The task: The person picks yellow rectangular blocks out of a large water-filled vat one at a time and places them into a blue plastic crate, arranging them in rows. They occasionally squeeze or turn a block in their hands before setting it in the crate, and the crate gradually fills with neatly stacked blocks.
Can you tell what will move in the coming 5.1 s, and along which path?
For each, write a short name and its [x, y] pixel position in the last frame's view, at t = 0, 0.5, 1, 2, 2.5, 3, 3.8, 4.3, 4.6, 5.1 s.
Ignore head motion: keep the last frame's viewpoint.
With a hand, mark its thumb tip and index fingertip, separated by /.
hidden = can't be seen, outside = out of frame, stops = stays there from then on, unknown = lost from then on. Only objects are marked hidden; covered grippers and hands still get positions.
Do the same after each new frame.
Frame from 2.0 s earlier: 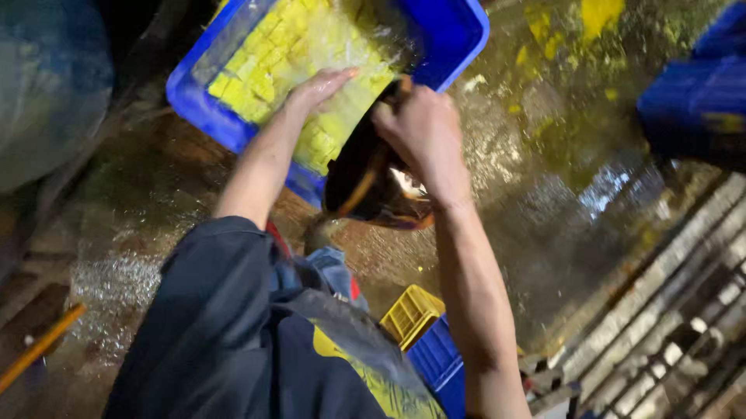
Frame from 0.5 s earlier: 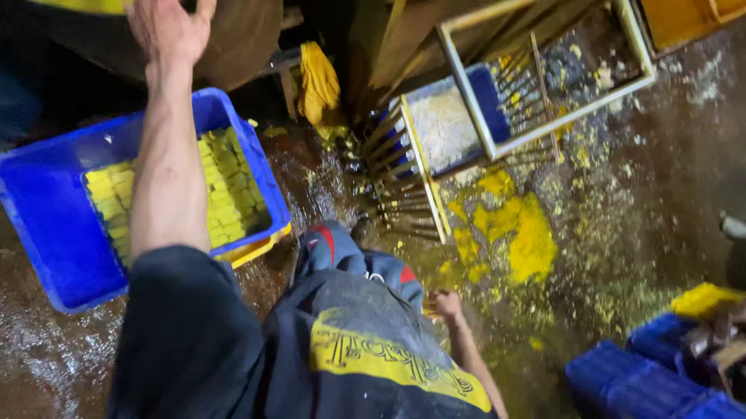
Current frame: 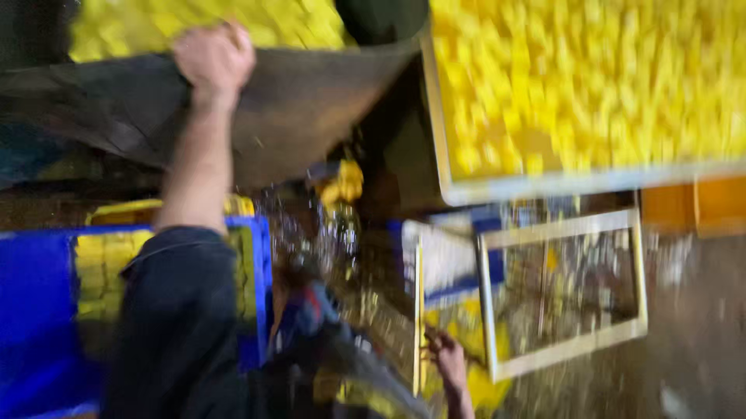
stack of yellow blocks: hidden hidden hidden hidden [207, 74] [216, 69] [187, 66] [195, 89] [202, 89] [185, 84]
broken yellow block: hidden hidden hidden hidden hidden hidden hidden outside [98, 14] outside
left hand: [232, 22]/[229, 44] [289, 175]/[270, 171] [268, 130]/[254, 130] [219, 65]/[213, 54] [206, 59]/[196, 54] [186, 62]/[200, 49] [160, 66]/[164, 47] [162, 88]/[167, 61] [173, 82]/[176, 64] [180, 65]/[171, 60]
right hand: [435, 321]/[432, 315] [325, 165]/[318, 159] [297, 126]/[294, 124] [204, 34]/[210, 24] [217, 40]/[214, 35] [193, 45]/[191, 37] [170, 32]/[159, 24] [157, 1]/outside [117, 21]/outside outside

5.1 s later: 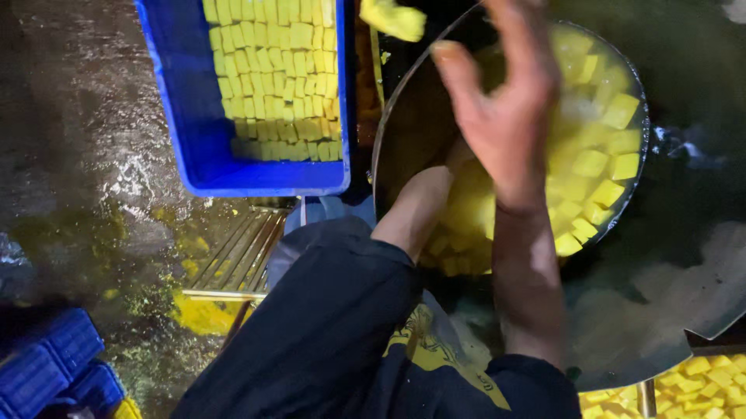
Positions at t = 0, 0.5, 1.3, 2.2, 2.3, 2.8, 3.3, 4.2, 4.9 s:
stack of yellow blocks: [497, 120] [504, 107] [506, 95] [568, 76] [616, 46] outside [342, 158] [335, 162] hidden
left hand: [518, 116]/[525, 101] [517, 118]/[527, 79] [515, 44]/[539, 57] [582, 44]/[610, 37] [621, 7]/outside outside [348, 138]/[372, 108] [332, 142]/[331, 143] [497, 211]/[502, 201]
right hand: [475, 53]/[511, 18] [500, 182]/[505, 169] [552, 116]/[561, 113] [580, 113]/[595, 108] [532, 124]/[544, 115] [521, 153]/[526, 117] [313, 206]/[331, 135] [311, 155]/[327, 137] [485, 200]/[490, 190]

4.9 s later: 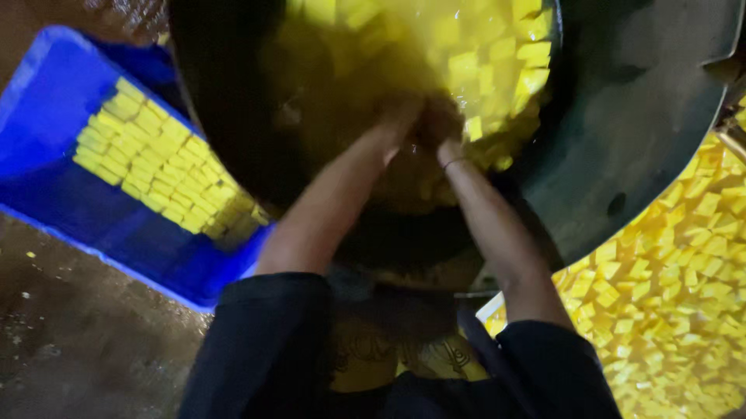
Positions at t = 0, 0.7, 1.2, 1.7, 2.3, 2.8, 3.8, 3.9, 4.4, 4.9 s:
stack of yellow blocks: hidden hidden [377, 37] [396, 16] outside outside [237, 191] [257, 204] [253, 214] hidden
left hand: [426, 111]/[423, 99] [380, 59]/[377, 42] [383, 18]/outside outside outside outside [228, 165]/[240, 140] [239, 170]/[257, 152] [172, 257]/[179, 234] [121, 206]/[133, 177]
right hand: [417, 109]/[414, 97] outside [414, 16]/[410, 2] [396, 1]/outside outside [315, 2]/outside [216, 230]/[165, 170] [221, 241]/[196, 186] [230, 223]/[227, 197] [213, 238]/[200, 205]

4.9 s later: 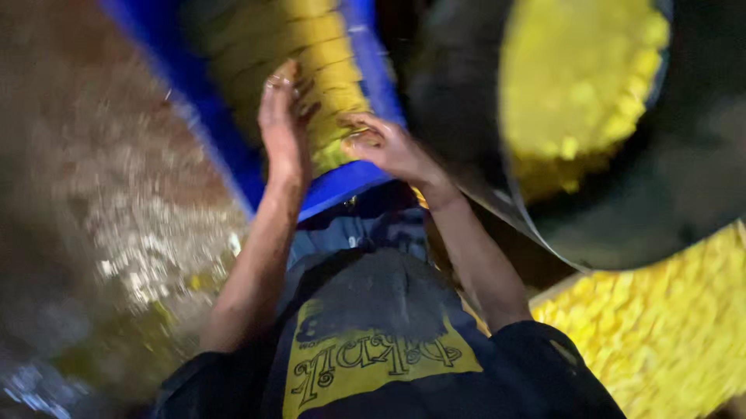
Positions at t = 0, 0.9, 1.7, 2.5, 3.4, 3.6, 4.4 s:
stack of yellow blocks: hidden hidden [529, 11] outside outside outside [435, 34]
left hand: [286, 81]/[294, 62] [476, 101]/[478, 88] [541, 9]/[536, 7] outside outside outside [401, 15]/outside
right hand: [351, 150]/[342, 117] [527, 75]/[533, 63] outside [615, 11]/outside outside [474, 11]/[476, 7] [456, 59]/[461, 23]

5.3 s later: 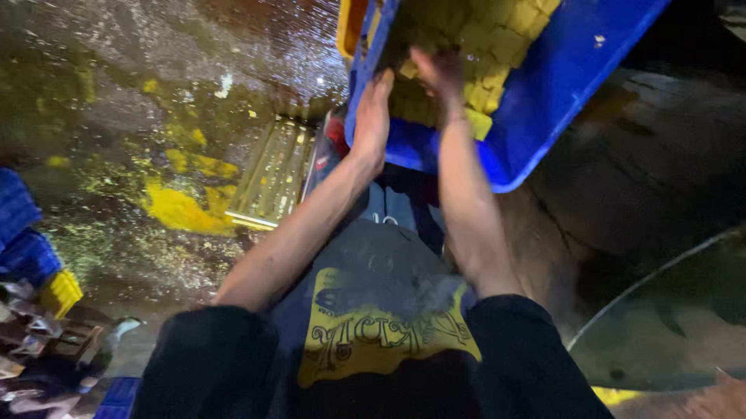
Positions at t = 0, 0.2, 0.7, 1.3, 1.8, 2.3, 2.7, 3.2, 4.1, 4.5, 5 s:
stack of yellow blocks: hidden hidden hidden hidden hidden [670, 144] [666, 189] outside outside [662, 156] [506, 132]
left hand: [388, 73]/[390, 68] [375, 92]/[377, 85] [634, 102]/[633, 92] [529, 185]/[536, 168] [618, 141]/[648, 123] [675, 134]/[672, 113] [674, 160]/[669, 162] outside outside [604, 98]/[634, 81] [489, 72]/[517, 102]
right hand: [411, 52]/[421, 47] [393, 70]/[405, 55] [610, 253]/[624, 214] [592, 177]/[615, 166] [704, 148]/[690, 145] [680, 191]/[672, 173] [639, 180]/[645, 176] [671, 152]/[673, 154] [703, 233]/[712, 206] [668, 185]/[680, 154] [499, 125]/[489, 98]

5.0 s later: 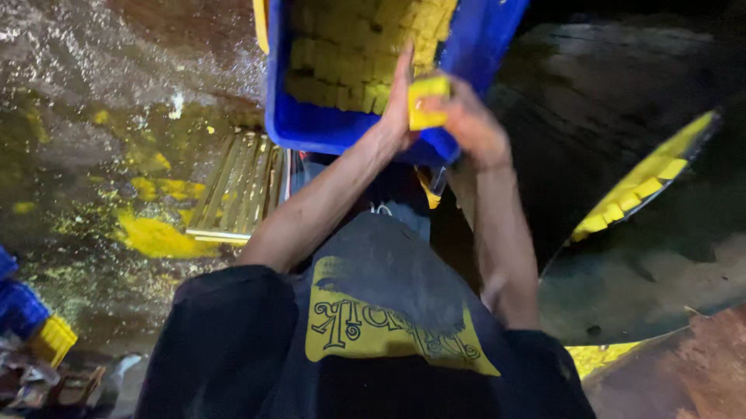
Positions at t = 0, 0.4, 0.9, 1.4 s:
stack of yellow blocks: [429, 101] [396, 89] [397, 86] hidden
left hand: [407, 44]/[444, 71] [275, 51]/[270, 22] [58, 114]/[93, 92] outside
right hand: [419, 95]/[412, 71] [372, 68]/[405, 46] outside outside

